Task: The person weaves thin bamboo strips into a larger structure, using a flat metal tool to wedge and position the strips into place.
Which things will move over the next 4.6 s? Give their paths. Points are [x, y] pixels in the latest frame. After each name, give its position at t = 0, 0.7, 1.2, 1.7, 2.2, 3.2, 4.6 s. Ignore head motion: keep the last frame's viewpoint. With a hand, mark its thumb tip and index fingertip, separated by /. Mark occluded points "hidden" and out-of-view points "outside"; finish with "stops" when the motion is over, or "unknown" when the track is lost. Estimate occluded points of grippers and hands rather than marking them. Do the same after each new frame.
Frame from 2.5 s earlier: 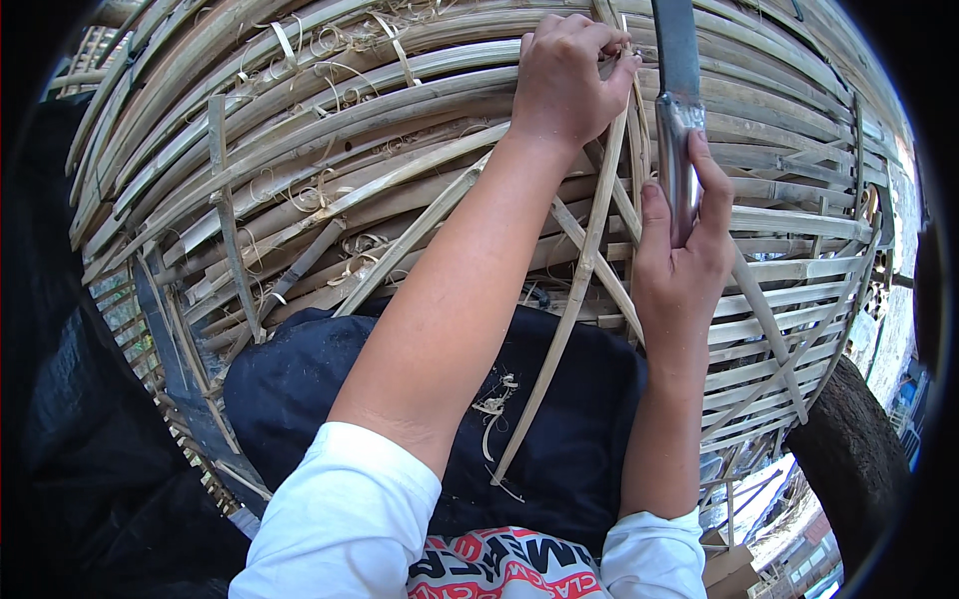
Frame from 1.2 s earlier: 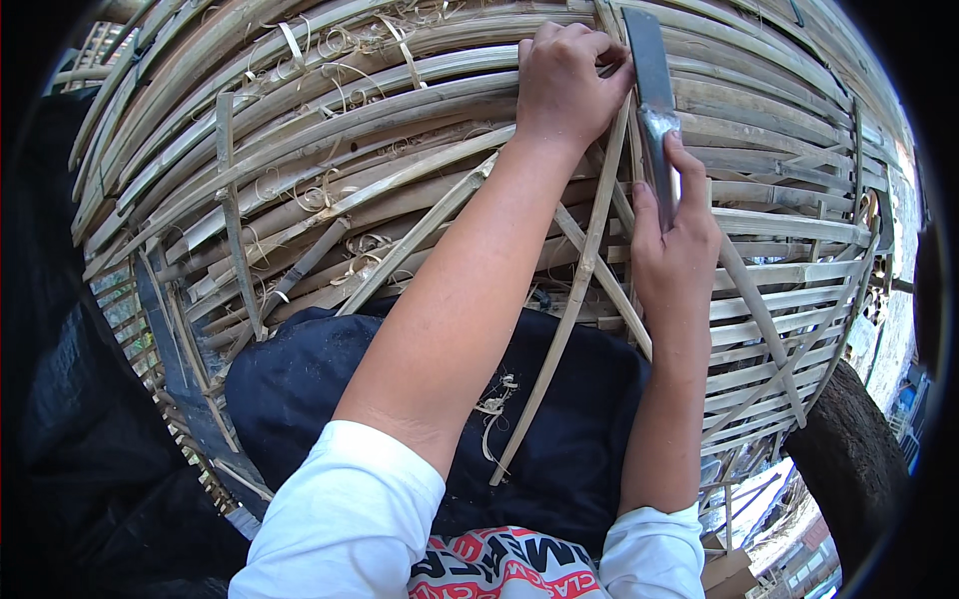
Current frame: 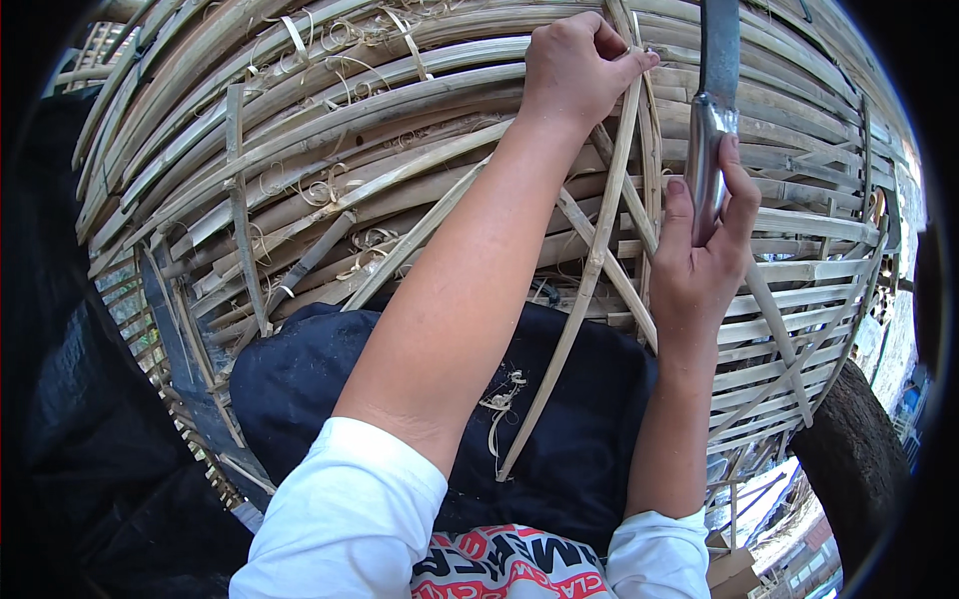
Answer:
metal knife with steel handle: [715, 114] [688, 112] [679, 106] [724, 179] [648, 333] [680, 138] [673, 117]
left hand: [650, 61]/[617, 58] [638, 52]/[612, 58] [636, 51]/[615, 56] [653, 66]/[612, 65] [649, 60]/[607, 61] [643, 53]/[609, 57] [630, 44]/[603, 51]
right hand: [679, 182]/[712, 136] [658, 180]/[679, 135] [663, 176]/[687, 131] [688, 265]/[733, 227] [608, 448]/[654, 391] [655, 267]/[685, 234] [685, 234]/[688, 216]

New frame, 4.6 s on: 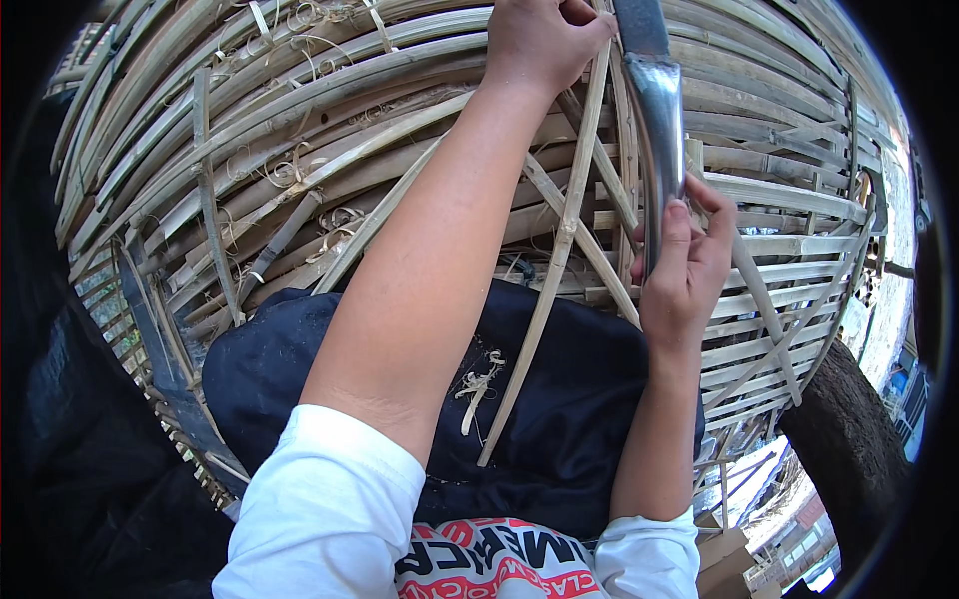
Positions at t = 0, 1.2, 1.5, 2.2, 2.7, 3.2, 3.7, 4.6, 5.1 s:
metal knife with steel handle: [655, 82] [703, 86] [658, 91] [683, 84] [640, 85] [643, 82] [644, 85] [629, 83] [636, 80]
right hand: [669, 201]/[672, 185] [705, 200]/[673, 199] [669, 185]/[655, 189] [674, 193]/[652, 193] [671, 187]/[650, 194] [664, 186]/[649, 190] [661, 181]/[644, 188] [651, 167]/[635, 190] [652, 172]/[639, 184]

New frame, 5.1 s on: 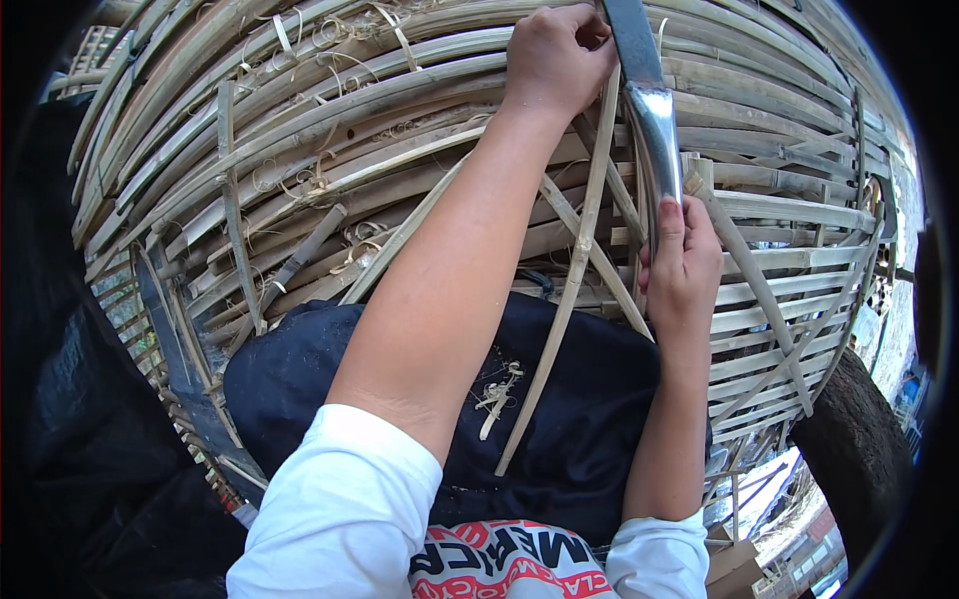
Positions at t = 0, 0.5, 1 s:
metal knife with steel handle: [650, 102] [653, 97] [673, 114]

